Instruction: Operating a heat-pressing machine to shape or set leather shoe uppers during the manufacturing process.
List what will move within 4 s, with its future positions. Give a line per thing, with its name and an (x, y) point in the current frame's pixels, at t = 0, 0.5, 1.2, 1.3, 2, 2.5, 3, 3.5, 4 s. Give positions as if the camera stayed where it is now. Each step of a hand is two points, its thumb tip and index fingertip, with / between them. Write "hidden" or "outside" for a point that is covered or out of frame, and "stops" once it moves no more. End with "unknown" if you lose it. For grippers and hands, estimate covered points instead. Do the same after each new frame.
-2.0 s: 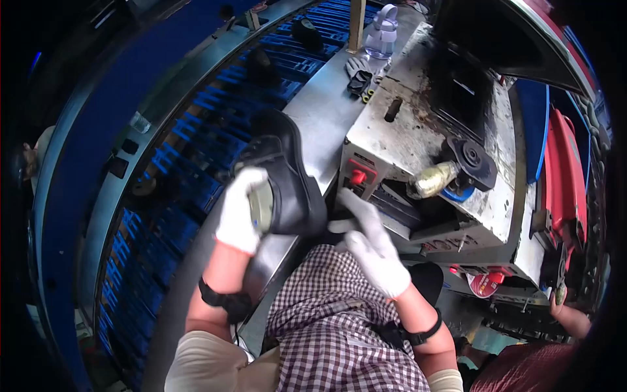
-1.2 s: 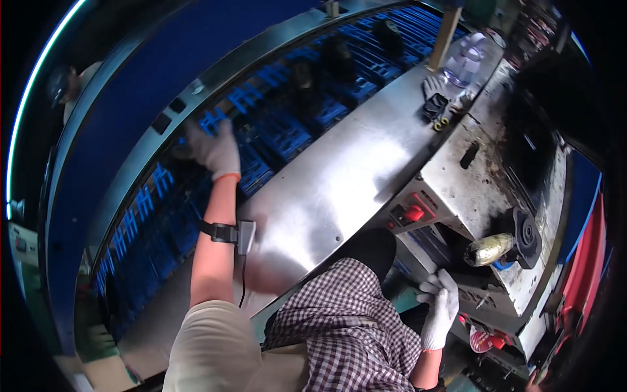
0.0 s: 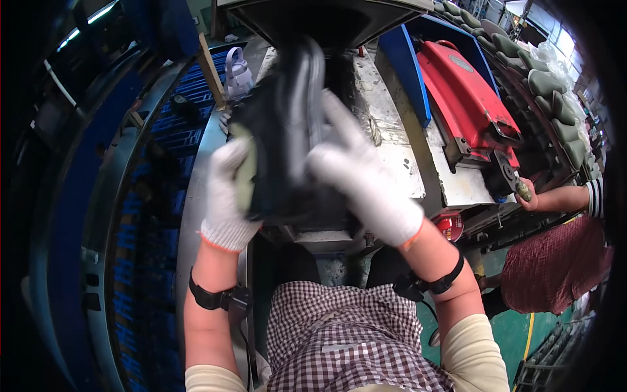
black leather shoe on a last: (282, 142) (315, 86) (313, 100) hidden hidden hidden hidden hidden hidden
red press lid with black handle: (323, 18) (331, 9) (320, 38) (319, 65) (340, 86) (351, 84) (337, 127) stops
red press lid with black handle: (465, 98) (465, 98) (465, 98) (465, 98) (465, 98) (465, 98) (465, 98) (518, 82) (516, 65)
locking lever with tape-wrapped handle: (301, 199) (301, 199) (301, 199) (301, 199) (334, 204) (376, 179) stops
locking lever with tape-wrapped handle: (523, 190) (523, 190) (523, 190) (523, 190) (523, 190) (520, 185) (507, 197) stops
left hand: (233, 144)/(262, 128) outside (335, 2)/outside (339, 27)/(338, 16) (356, 114)/(335, 112) (339, 108)/(325, 108) (469, 158)/(476, 139) (512, 77)/(518, 66) (524, 38)/(524, 25)
right hand: (309, 153)/(318, 106) (307, 76)/(317, 61) (344, 115)/(347, 96) (372, 155)/(370, 137) (349, 198)/(315, 193) (516, 177)/(519, 167) (501, 200)/(517, 185) (498, 140)/(499, 125) (492, 92)/(488, 100)

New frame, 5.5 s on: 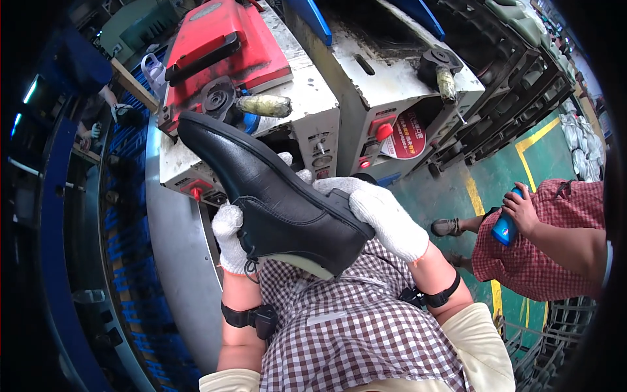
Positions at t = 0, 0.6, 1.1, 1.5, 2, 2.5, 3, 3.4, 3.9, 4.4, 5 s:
black leather shoe on a last: (276, 201) (269, 237) (264, 245) (261, 241) (292, 233) (325, 213) (310, 216) (264, 224) (167, 264) (113, 222) hidden
left hand: (229, 207)/(272, 151) (224, 232)/(255, 195) (224, 245)/(250, 202) (222, 242)/(248, 201) (244, 227)/(246, 198) (264, 212)/(267, 191) (245, 214)/(251, 202) (215, 234)/(222, 217) (149, 278)/(155, 262) (118, 215)/(111, 230) (126, 310)/(121, 316)
right hand: (348, 198)/(321, 184) (311, 224)/(290, 218) (305, 228)/(285, 222) (304, 230)/(284, 224) (340, 234)/(313, 233) (345, 236)/(323, 234) (334, 223)/(312, 212) (294, 220)/(273, 255) (213, 256)/(207, 238) (276, 199)/(276, 202) (279, 201)/(275, 201)

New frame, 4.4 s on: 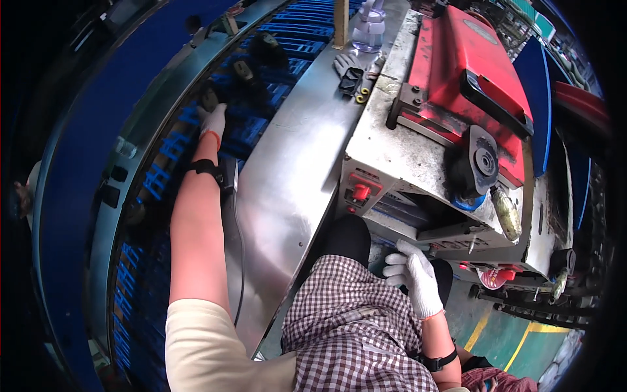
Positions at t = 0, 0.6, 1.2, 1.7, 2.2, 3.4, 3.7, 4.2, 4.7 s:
black leather shoe on a last: hidden hidden hidden (389, 219) (584, 214) hidden hidden hidden hidden
red press lid with black handle: (583, 113) (583, 113) (583, 113) (583, 113) (583, 113) (589, 182) (573, 180) (571, 169) (568, 168)
locking lever with tape-wrapped handle: (560, 284) (560, 284) (560, 284) (560, 284) (560, 284) (560, 284) (553, 284) (570, 271) (567, 290)
left hand: (224, 100)/(201, 105) (151, 188)/(140, 187) (232, 183)/(235, 163) (308, 256)/(330, 201) unknown
right hand: (413, 253)/(399, 245) (407, 251)/(396, 241) (416, 253)/(403, 242) (397, 325)/(430, 229) (593, 229)/(591, 212) (565, 271)/(576, 255) (545, 279)/(559, 268) (580, 256)/(588, 247) (578, 236)/(582, 227)

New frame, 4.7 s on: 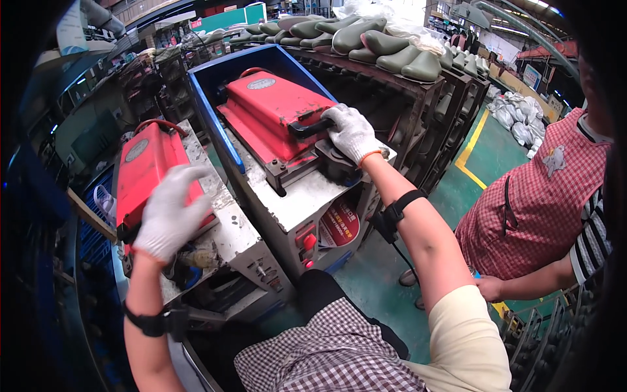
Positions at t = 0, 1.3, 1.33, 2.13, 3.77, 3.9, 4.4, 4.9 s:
red press lid with black handle: (157, 176) (157, 176) (157, 176) (157, 176) (157, 176) (157, 176) (148, 193) (150, 195)
locking lever with tape-wrapped handle: (199, 259) (199, 259) (199, 259) (199, 259) (199, 259) (199, 259) (199, 259) (184, 302)
left hand: (205, 197)/(202, 172) (165, 208)/(157, 208) (166, 208)/(157, 208) (165, 207)/(157, 208) (167, 207)/(157, 205) (174, 210)/(158, 208) (167, 208)/(164, 214) (173, 211)/(165, 211)
right hand: (333, 127)/(326, 118) (331, 127)/(325, 117) (330, 127)/(325, 117) (331, 126)/(325, 117) (332, 124)/(326, 114) (333, 121)/(327, 111) (312, 129)/(305, 111) (179, 302)/(172, 283)

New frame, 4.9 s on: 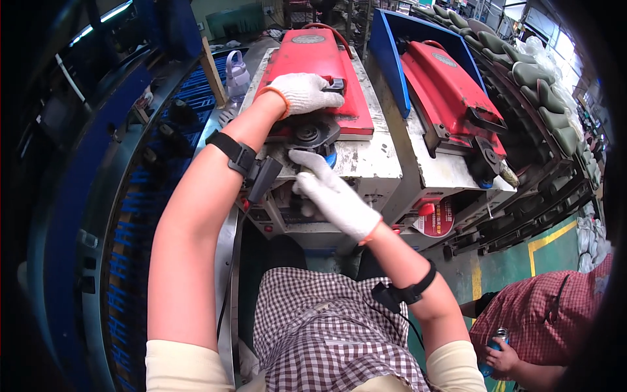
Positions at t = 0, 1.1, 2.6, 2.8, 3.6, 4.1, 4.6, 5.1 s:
black leather shoe on a last: hidden (288, 85) (363, 249) (362, 249) (368, 251) (363, 255) (379, 196) (401, 197)
red press lid with black handle: (315, 78) outside (312, 52) stops
locking lever with tape-wrapped handle: (307, 181) (280, 170) stops
left hand: (343, 102)/(324, 100) outside (350, 223)/(328, 171) (352, 224)/(328, 168) (318, 198)/(322, 168) (310, 195)/(321, 171) (353, 206)/(350, 166) (376, 224)/(385, 192)
right hand: (300, 179)/(294, 160) (275, 103)/(299, 80) (400, 270)/(378, 267) (391, 268)/(372, 264) (366, 278)/(354, 269) (347, 299)/(342, 295) (412, 229)/(377, 215) (430, 230)/(417, 201)

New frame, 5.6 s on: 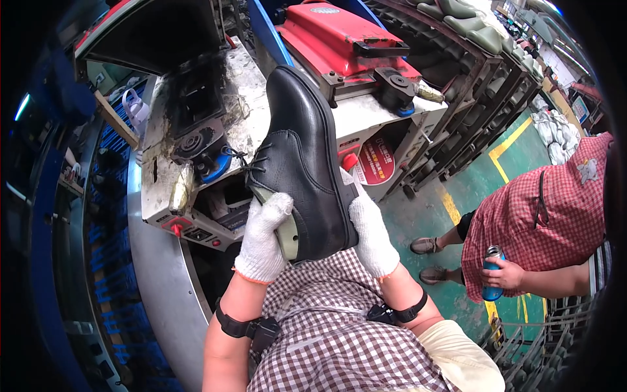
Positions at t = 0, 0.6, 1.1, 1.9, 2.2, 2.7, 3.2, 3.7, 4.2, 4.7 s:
black leather shoe on a last: (304, 169) (251, 182) (122, 275) hidden hidden hidden hidden hidden hidden hidden
black leather shoe on a last: hidden hidden hidden hidden hidden hidden (130, 338) (128, 165) (199, 87) (186, 94)
left hand: (282, 206)/(288, 174) (246, 241)/(242, 183) (115, 277)/(117, 276) (98, 260)/(97, 262) (91, 277)/(92, 278) (97, 302)/(101, 298) (117, 346)/(118, 320) (108, 215)/(120, 163) (90, 90)/(96, 81) outside
right hand: (351, 194)/(330, 166) (318, 224)/(300, 173) (279, 136)/(273, 126) (280, 142)/(276, 135) (268, 145)/(265, 137) (269, 143)/(268, 135) (272, 131)/(262, 127) (142, 202)/(146, 132) (188, 74)/(197, 61) (177, 112)/(190, 92)

